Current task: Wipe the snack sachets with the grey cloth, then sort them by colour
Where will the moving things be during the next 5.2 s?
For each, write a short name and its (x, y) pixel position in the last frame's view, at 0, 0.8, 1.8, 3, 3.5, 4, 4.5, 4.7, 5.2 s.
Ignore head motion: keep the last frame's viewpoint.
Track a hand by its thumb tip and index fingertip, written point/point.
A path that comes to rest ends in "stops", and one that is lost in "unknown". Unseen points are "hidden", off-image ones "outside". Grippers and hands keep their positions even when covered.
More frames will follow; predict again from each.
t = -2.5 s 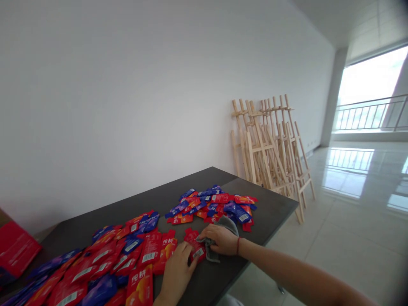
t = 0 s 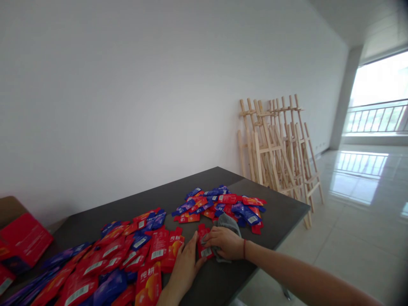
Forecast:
grey cloth: (228, 231) (237, 231) (239, 231) (237, 231) (230, 231) (229, 232) (225, 231) (220, 228) (224, 239)
red snack sachet: (204, 243) (208, 233) hidden (149, 246) stops
left hand: (201, 258)/(198, 234) (208, 251)/(209, 235) (172, 233)/(169, 228) (208, 256)/(194, 233) (208, 263)/(194, 231) (206, 261)/(193, 231) (206, 262)/(197, 230) stops
right hand: (217, 252)/(204, 250) (223, 246)/(213, 242) (223, 247)/(214, 243) (222, 249)/(214, 247) (216, 250)/(204, 245) (215, 254)/(203, 252) (212, 252)/(201, 256) (208, 253)/(199, 256) (215, 251)/(204, 259)

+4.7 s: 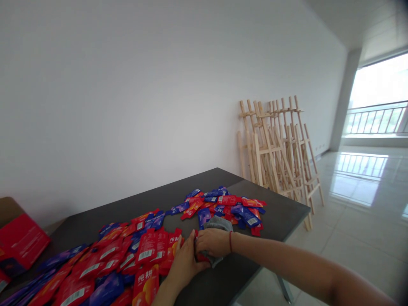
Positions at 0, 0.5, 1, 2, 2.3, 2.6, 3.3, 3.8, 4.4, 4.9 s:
grey cloth: (219, 229) (223, 241) (227, 242) (233, 242) (230, 244) (223, 247) (229, 242) (227, 230) (224, 242) (220, 229)
left hand: (205, 265)/(196, 231) (204, 267)/(194, 230) (204, 268)/(191, 227) (204, 262)/(198, 237) (203, 260)/(200, 236) (201, 257)/(197, 228) (201, 257)/(194, 243) (202, 257)/(194, 242) (203, 263)/(195, 243) (202, 265)/(191, 241)

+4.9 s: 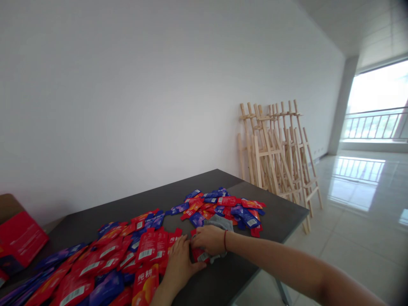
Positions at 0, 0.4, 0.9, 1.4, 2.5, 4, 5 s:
grey cloth: (220, 229) (225, 241) (230, 230) (228, 227) (227, 228) (231, 240) (235, 236)
red snack sachet: (200, 250) (198, 245) (202, 245) hidden hidden (171, 244) (171, 244)
blue snack sachet: (178, 209) (178, 209) (178, 209) (178, 209) (169, 212) (201, 254) (205, 251)
left hand: (202, 266)/(191, 241) (202, 266)/(190, 239) (207, 259)/(193, 236) (191, 253)/(196, 234) (187, 210)/(184, 205) (206, 273)/(197, 240) (208, 268)/(201, 239)
right hand: (202, 253)/(194, 252) (214, 262)/(199, 266) (209, 234)/(202, 231) (207, 231)/(202, 228) (206, 234)/(202, 231) (220, 263)/(204, 261) (218, 257)/(204, 252)

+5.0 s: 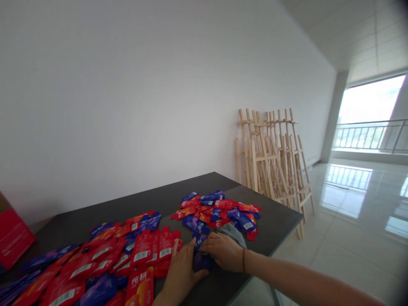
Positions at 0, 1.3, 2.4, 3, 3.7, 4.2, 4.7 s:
grey cloth: (232, 239) (224, 231) (231, 233) (227, 231) (235, 235) stops
blue snack sachet: (201, 254) (203, 254) (205, 249) (205, 254) (210, 252) hidden hidden
left hand: (204, 272)/(198, 242) (203, 271)/(191, 236) (205, 268)/(195, 237) (203, 266)/(192, 235) (212, 268)/(203, 239) (193, 243)/(201, 237) (140, 239)/(143, 243)
right hand: (214, 260)/(201, 255) (202, 242)/(199, 241) (215, 254)/(201, 251) (202, 243)/(199, 241) (212, 241)/(205, 240) stops

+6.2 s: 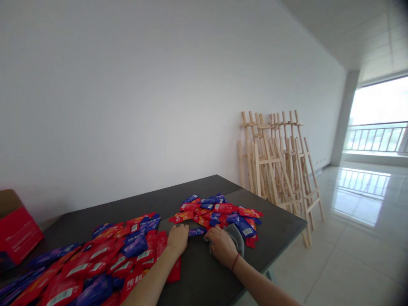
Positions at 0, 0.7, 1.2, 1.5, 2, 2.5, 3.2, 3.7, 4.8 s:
grey cloth: (233, 239) (232, 238) (229, 248) (228, 239) (228, 238) (220, 238) (226, 239) (215, 234) (215, 231)
blue snack sachet: (194, 232) (198, 256) (198, 256) (199, 256) (199, 256) (198, 257) (201, 258) (198, 259) (180, 249)
left hand: (184, 234)/(188, 232) (198, 274)/(197, 256) (195, 273)/(194, 274) (198, 278)/(197, 274) (197, 278)/(198, 275) (195, 278)/(194, 268) (197, 280)/(201, 256) (197, 283)/(208, 265) (190, 273)/(194, 263)
right hand: (213, 243)/(205, 240) (214, 245)/(205, 239) (215, 265)/(203, 263) (207, 252)/(202, 251) (206, 256)/(200, 256) (202, 269)/(196, 270) (208, 256)/(202, 256) (198, 257)/(193, 257) (191, 246)/(189, 244)

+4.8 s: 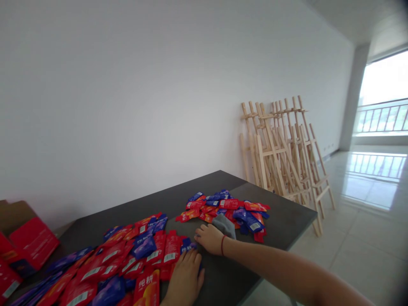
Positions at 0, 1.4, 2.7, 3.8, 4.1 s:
grey cloth: (222, 227) (233, 231) (235, 243) (239, 236) (234, 238)
blue snack sachet: (188, 248) (178, 236) stops
red snack sachet: (188, 216) (209, 259) (207, 263) (211, 263) (212, 266)
left hand: (199, 270)/(203, 260) (205, 275)/(219, 262) (213, 282)/(199, 239) (215, 284)/(204, 246) (211, 283)/(204, 250)
right hand: (199, 243)/(197, 241) (217, 238)/(210, 234) (219, 272)/(211, 275) (217, 255)/(211, 252) (215, 265)/(207, 260)

